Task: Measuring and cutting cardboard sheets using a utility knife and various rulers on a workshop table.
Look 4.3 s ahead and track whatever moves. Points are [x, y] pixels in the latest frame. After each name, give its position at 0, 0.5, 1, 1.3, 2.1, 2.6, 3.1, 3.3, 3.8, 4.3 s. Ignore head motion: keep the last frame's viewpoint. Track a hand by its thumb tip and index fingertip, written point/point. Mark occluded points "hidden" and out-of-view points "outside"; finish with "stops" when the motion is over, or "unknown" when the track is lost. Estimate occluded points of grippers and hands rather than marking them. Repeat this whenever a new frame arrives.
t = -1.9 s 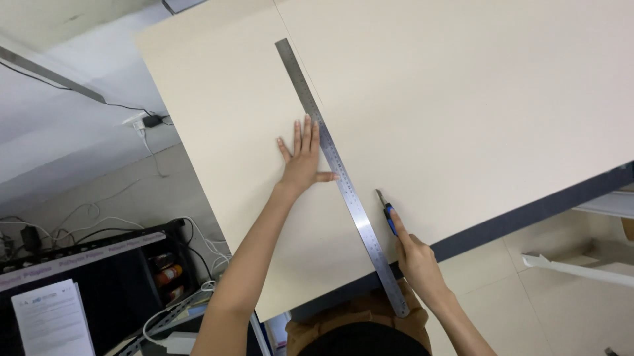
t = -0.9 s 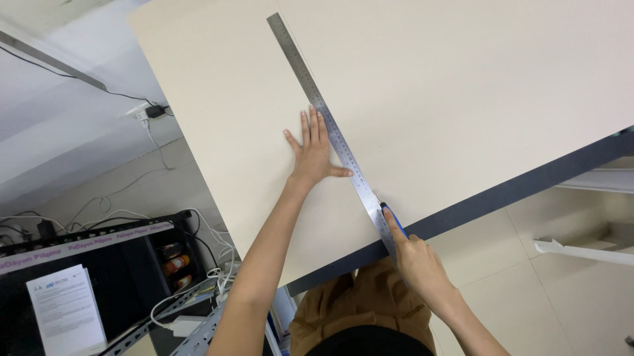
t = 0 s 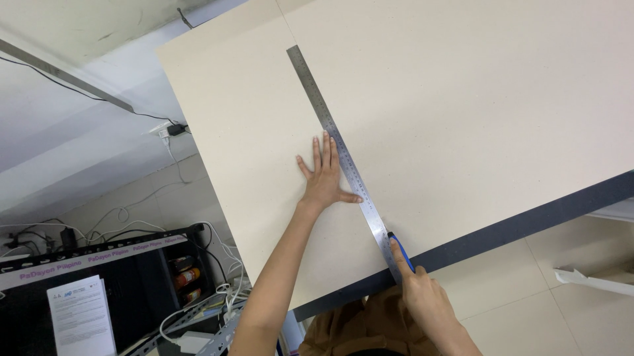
long steel ruler: [352, 178] [347, 190] stops
blue utility knife: [398, 248] [399, 235] [333, 121] [356, 177] [333, 125] [414, 298] [334, 117] [344, 139] [416, 299] [327, 117]
right hand: [416, 286]/[395, 241] [409, 245]/[388, 222] [336, 142]/[329, 117] [361, 203]/[352, 174] [342, 142]/[333, 118] [424, 323]/[408, 292] [335, 140]/[330, 114] [349, 160]/[339, 137] [432, 325]/[410, 291] [334, 138]/[328, 108]

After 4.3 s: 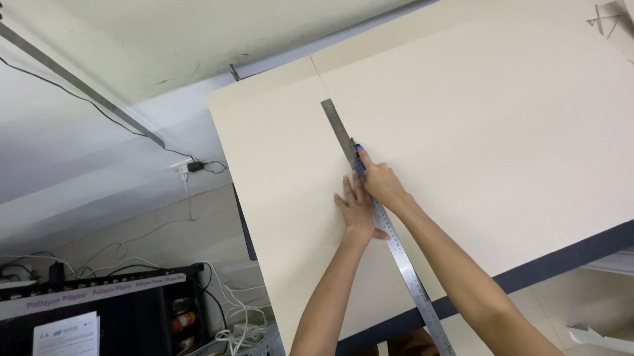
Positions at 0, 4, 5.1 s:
long steel ruler: [386, 229] [386, 229] [477, 144]
blue utility knife: [361, 157] outside [555, 182]
beige cardboard sheet: [307, 203] [357, 215] hidden
left hand: [384, 242]/[363, 182] [426, 273]/[422, 275] unknown
right hand: [366, 176]/[361, 150] outside [539, 206]/[552, 202]

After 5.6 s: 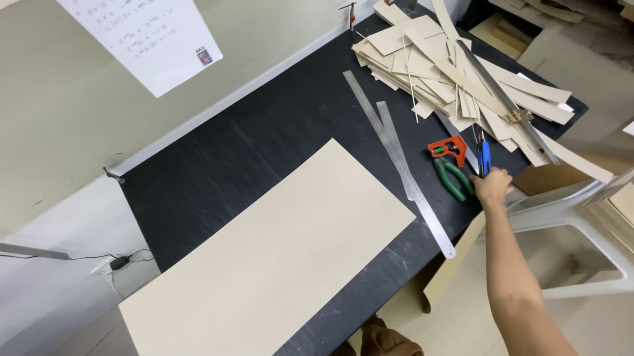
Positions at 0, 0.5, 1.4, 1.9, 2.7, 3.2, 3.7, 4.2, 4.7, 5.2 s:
blue utility knife: [483, 156] [500, 162] [425, 238] [317, 260] [235, 348] [244, 301] [263, 274] [263, 273] [192, 283] [200, 289]
orange combination square: [454, 149] [453, 154] [336, 208] [235, 298] [155, 332] [165, 314] [142, 325] [153, 321] [172, 311] [175, 311]
right hand: [472, 176]/[486, 173] [477, 190]/[485, 183] [379, 257]/[392, 254] [295, 306]/[302, 281] outside [230, 322]/[236, 316] [257, 280]/[261, 286] [256, 279]/[261, 285] [202, 302]/[196, 280] [207, 303]/[202, 281]

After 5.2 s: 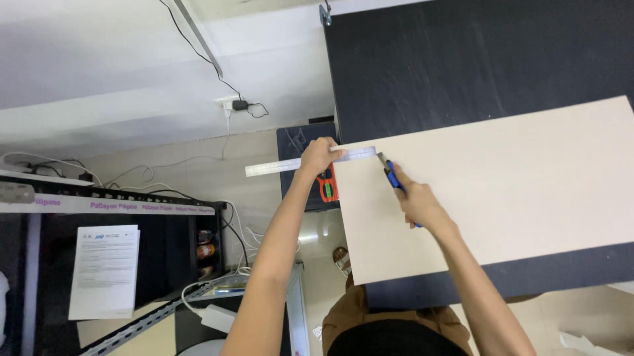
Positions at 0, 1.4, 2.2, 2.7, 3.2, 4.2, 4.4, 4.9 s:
blue utility knife: [392, 176] [414, 283] [487, 232] [488, 237] [512, 239] [561, 240] [567, 212] [595, 87]
orange combination square: [324, 179] [344, 280] [353, 346] outside [372, 296] [346, 255] [343, 274] [310, 234]
beige cardboard sheet: [500, 193] [500, 193] [500, 193] [500, 193] [500, 193] [489, 179] [480, 172] [529, 186]
left hand: [343, 155]/[339, 149] [367, 255]/[345, 235] [264, 309]/[298, 243] outside/[356, 322] [327, 256]/[342, 227] [339, 228]/[339, 236] [347, 246]/[346, 252] [311, 205]/[310, 209]
right hand: [399, 193]/[393, 169] [426, 320]/[411, 274] [482, 236]/[493, 227] [481, 238]/[491, 237] [493, 248]/[517, 254] [558, 243]/[556, 230] [564, 208]/[572, 218] [568, 98]/[585, 87]

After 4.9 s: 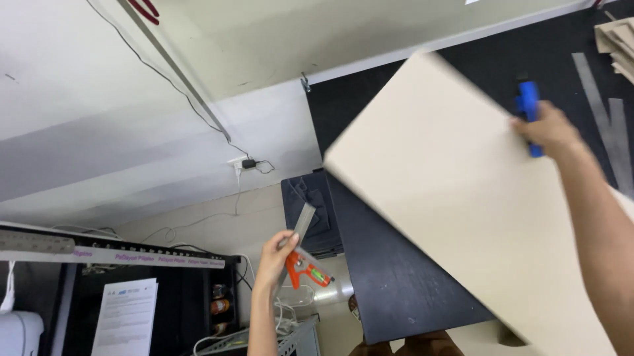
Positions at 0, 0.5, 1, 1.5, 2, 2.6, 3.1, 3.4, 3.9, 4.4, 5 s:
long steel ruler: [606, 138] [606, 138] [606, 138] [606, 138] [606, 138] [606, 138] [606, 138] [606, 138] [606, 138] outside outside
blue utility knife: [530, 114] [398, 163] [401, 211] [368, 233] [371, 237] [406, 241] [390, 305] [387, 320] [591, 309] outside outside
orange combination square: [299, 263] [299, 235] [302, 225] [315, 244] [314, 243] [314, 269] [319, 309] [320, 310] [311, 322] [357, 257] [407, 186]
beige cardboard sheet: [495, 203] [460, 228] [458, 238] [458, 238] [458, 238] [458, 238] [458, 238] [458, 238] [452, 244] [430, 226] [430, 226]
left hand: [298, 237]/[298, 241] [317, 218]/[302, 192] [325, 211]/[314, 189] [335, 224]/[325, 207] [333, 223]/[327, 215] [341, 252]/[325, 224] [347, 293]/[330, 258] [347, 291]/[331, 262] [333, 300]/[323, 278] unknown
right hand: [511, 125]/[524, 114] [404, 180]/[401, 161] [395, 219]/[400, 220] [378, 252]/[373, 229] [377, 251]/[373, 231] [405, 255]/[413, 234] [395, 335]/[391, 299] [397, 355]/[383, 305] [559, 305]/[570, 309] [627, 262]/outside outside

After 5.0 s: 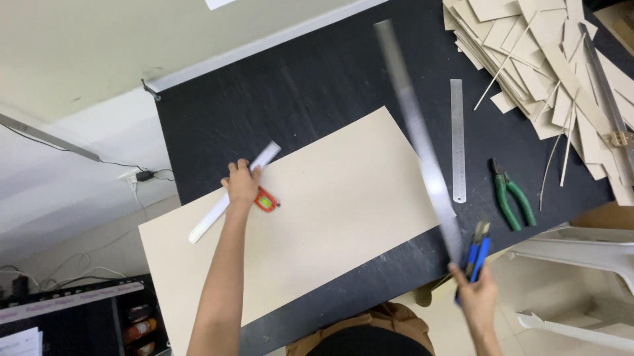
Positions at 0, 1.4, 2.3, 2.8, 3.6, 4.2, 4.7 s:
long steel ruler: [422, 148] [371, 173] [372, 165] [371, 166] [372, 181] stops
blue utility knife: [475, 257] [419, 242] [418, 242] [418, 243] [355, 131] [426, 234] [349, 134]
orange combination square: [252, 194] [241, 183] stops
left hand: [261, 171]/[249, 163] [385, 215]/[365, 161] [387, 215]/[367, 157] [387, 215]/[367, 157] [383, 214]/[360, 161] stops
right hand: [453, 264]/[467, 258] [430, 269]/[424, 238] [427, 274]/[424, 241] [429, 273]/[424, 241] [363, 145]/[354, 126] [434, 245]/[419, 228] [356, 145]/[349, 127]

